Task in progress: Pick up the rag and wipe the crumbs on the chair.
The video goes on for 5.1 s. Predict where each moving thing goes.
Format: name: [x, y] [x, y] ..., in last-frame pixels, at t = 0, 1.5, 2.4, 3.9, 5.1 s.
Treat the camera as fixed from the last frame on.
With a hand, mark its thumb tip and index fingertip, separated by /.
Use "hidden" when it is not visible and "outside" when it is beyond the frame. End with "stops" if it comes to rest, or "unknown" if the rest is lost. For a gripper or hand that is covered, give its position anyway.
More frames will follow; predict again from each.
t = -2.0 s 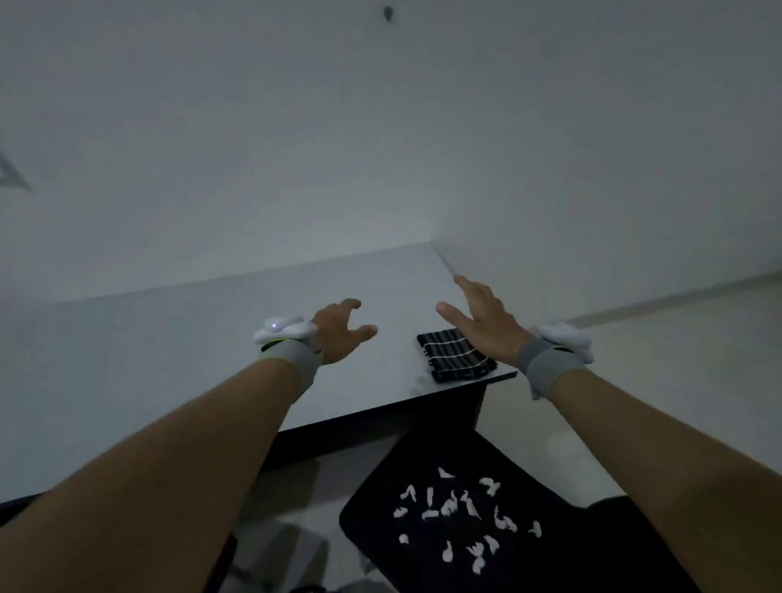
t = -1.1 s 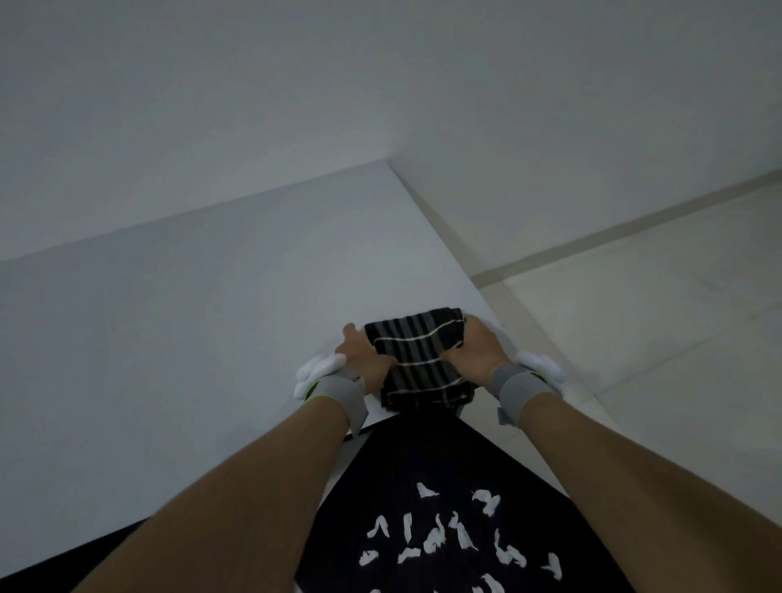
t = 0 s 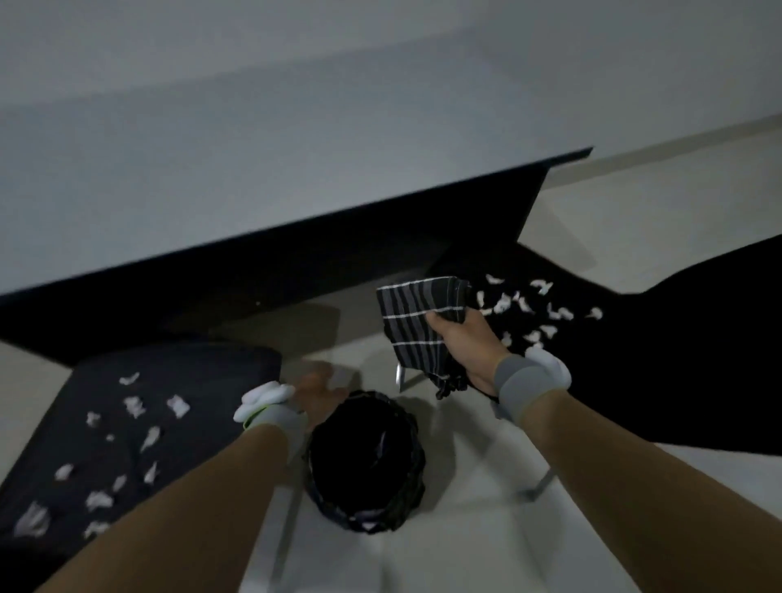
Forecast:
black plaid rag: [423, 328] [486, 324] [540, 300] [499, 263] [549, 280]
trash bin with black liner: [365, 461] [436, 465] [468, 414] [454, 393] [462, 411]
left hand: [345, 390]/[333, 376] [385, 452]/[387, 420] [427, 388]/[430, 355] [406, 375]/[411, 341] [415, 395]/[431, 363]
right hand: [425, 310]/[417, 310] [493, 316]/[492, 311] [545, 310]/[545, 311] [501, 267]/[496, 266] [560, 289]/[555, 285]

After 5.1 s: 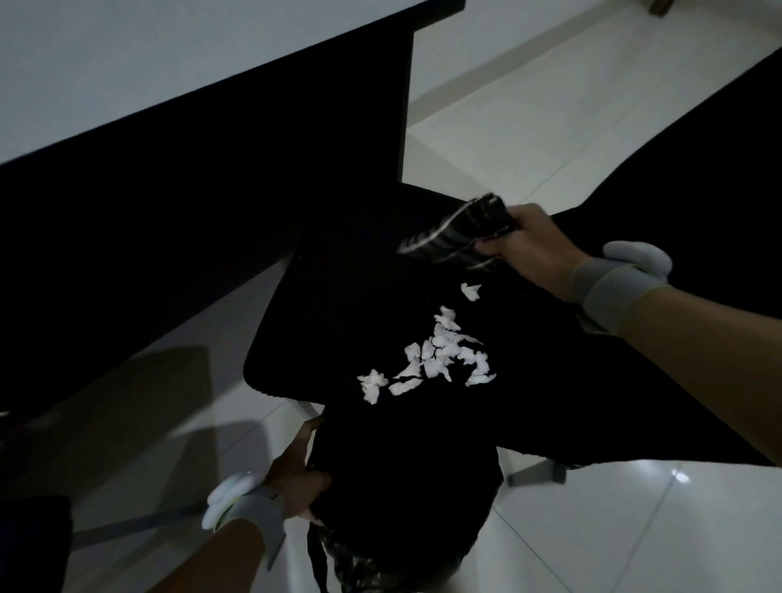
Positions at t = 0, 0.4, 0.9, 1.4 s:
black plaid rag: [462, 235] [465, 287] [446, 332] [435, 352]
trash bin with black liner: [403, 489] [408, 494] [404, 500] [411, 504]
white paper crumbs: [435, 352] [435, 352] [424, 387] [414, 386]
left hand: [326, 476]/[335, 414] [333, 471]/[339, 409] [324, 484]/[335, 424] [330, 495]/[345, 435]
right hand: [484, 246]/[474, 241] [466, 301]/[458, 313] [461, 339]/[456, 348] [443, 357]/[437, 377]

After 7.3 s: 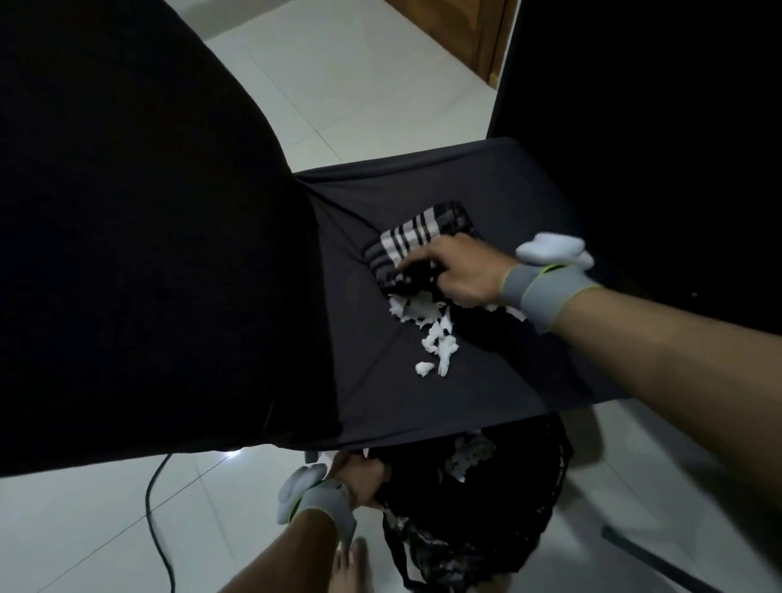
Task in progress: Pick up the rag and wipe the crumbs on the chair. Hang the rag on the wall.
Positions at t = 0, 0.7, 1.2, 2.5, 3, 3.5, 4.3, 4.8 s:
black plaid rag: [415, 247] [514, 271] [500, 379] [479, 431] [536, 475] [533, 490] [589, 525] outside
trash bin with black liner: [474, 495] [467, 503] [468, 509] [458, 537] [481, 529] [479, 516] [532, 565] [532, 565]
white paper crumbs: [469, 454] [468, 463] [472, 468] [473, 501] [491, 509] [488, 502] [577, 579] outside
white paper crumbs: [430, 330] [476, 354] [455, 414] hidden hidden hidden hidden hidden
left hand: [372, 482]/[373, 464] [377, 477]/[373, 472] [382, 475]/[383, 473] [383, 487]/[390, 444] [401, 486]/[411, 429] [408, 465]/[420, 428] [495, 427]/[480, 432] outside
right hand: [447, 269]/[395, 263] [551, 272]/[505, 256] [519, 377]/[501, 373] [508, 459]/[454, 434] [537, 478]/[520, 469] [529, 473]/[525, 470] [563, 482]/[554, 464] outside

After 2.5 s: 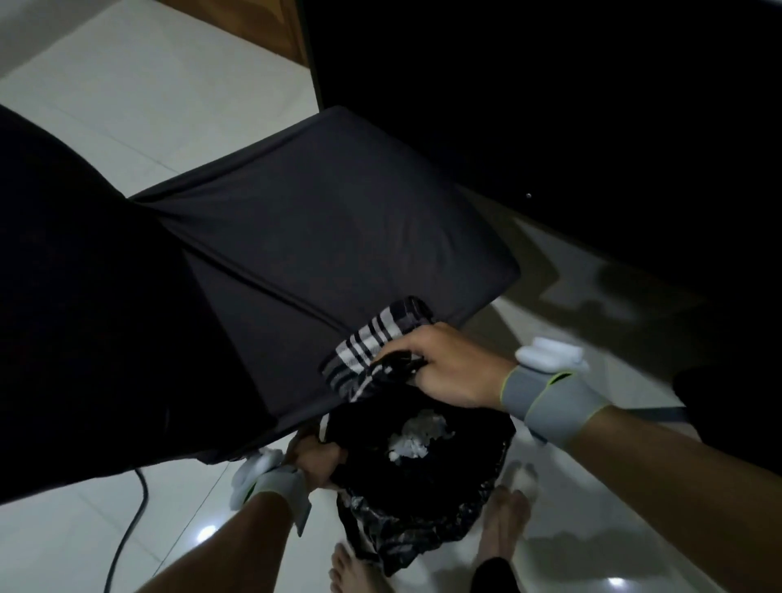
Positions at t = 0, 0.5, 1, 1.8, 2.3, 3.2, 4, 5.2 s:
black plaid rag: [376, 350] [443, 370] [455, 390] [494, 388] [736, 330] hidden hidden hidden
trash bin with black liner: [418, 465] [431, 448] [426, 440] [448, 448] stops
white paper crumbs: [422, 430] [437, 430] [433, 426] [449, 432] [459, 435] stops
left hand: [341, 459]/[336, 421] [358, 451]/[351, 399] [360, 431]/[360, 396] [414, 359]/[409, 371] [661, 254]/[661, 272] unknown
right hand: [421, 370]/[371, 372] [455, 379]/[439, 378] [454, 383]/[451, 383] [475, 372]/[465, 362] [690, 228]/[639, 229] unknown

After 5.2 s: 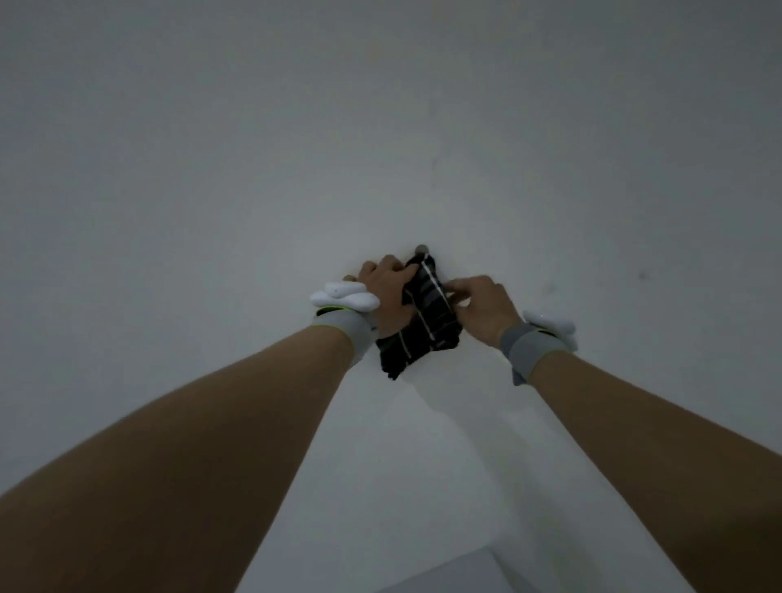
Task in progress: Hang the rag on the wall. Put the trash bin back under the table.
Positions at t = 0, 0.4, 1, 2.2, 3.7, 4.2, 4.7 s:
black plaid rag: [419, 315] [448, 327] [503, 487] hidden hidden hidden hidden
left hand: [413, 304]/[416, 270] [400, 392]/[384, 331] outside unknown
right hand: [455, 305]/[439, 296] [489, 383]/[470, 363] outside unknown

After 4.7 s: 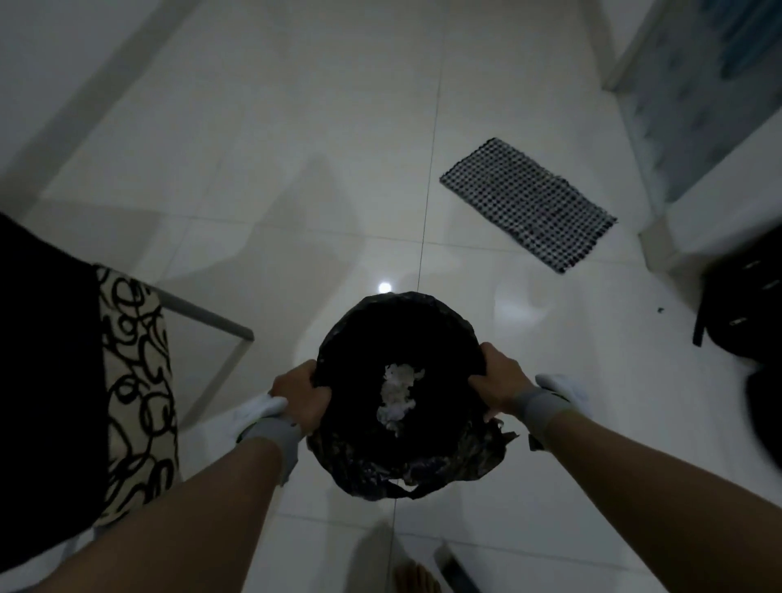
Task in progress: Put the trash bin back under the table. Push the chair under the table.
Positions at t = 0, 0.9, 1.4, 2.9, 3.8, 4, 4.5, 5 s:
trash bin with black liner: [401, 394] [280, 195] [159, 170] [13, 245] outside stops
black chair with patterned seat edge: [55, 391] [55, 391] [55, 391] [55, 391] [55, 391] [55, 391] [4, 457] [4, 478]
white paper crumbs: [398, 394] [271, 179] [148, 150] outside hidden hidden hidden hidden
left hand: [324, 386]/[328, 379] [217, 196]/[222, 196] [101, 188]/[103, 187] outside outside outside outside unknown
right hand: [474, 374]/[474, 363] [316, 158]/[318, 156] [183, 124]/[183, 126] outside outside outside outside outside

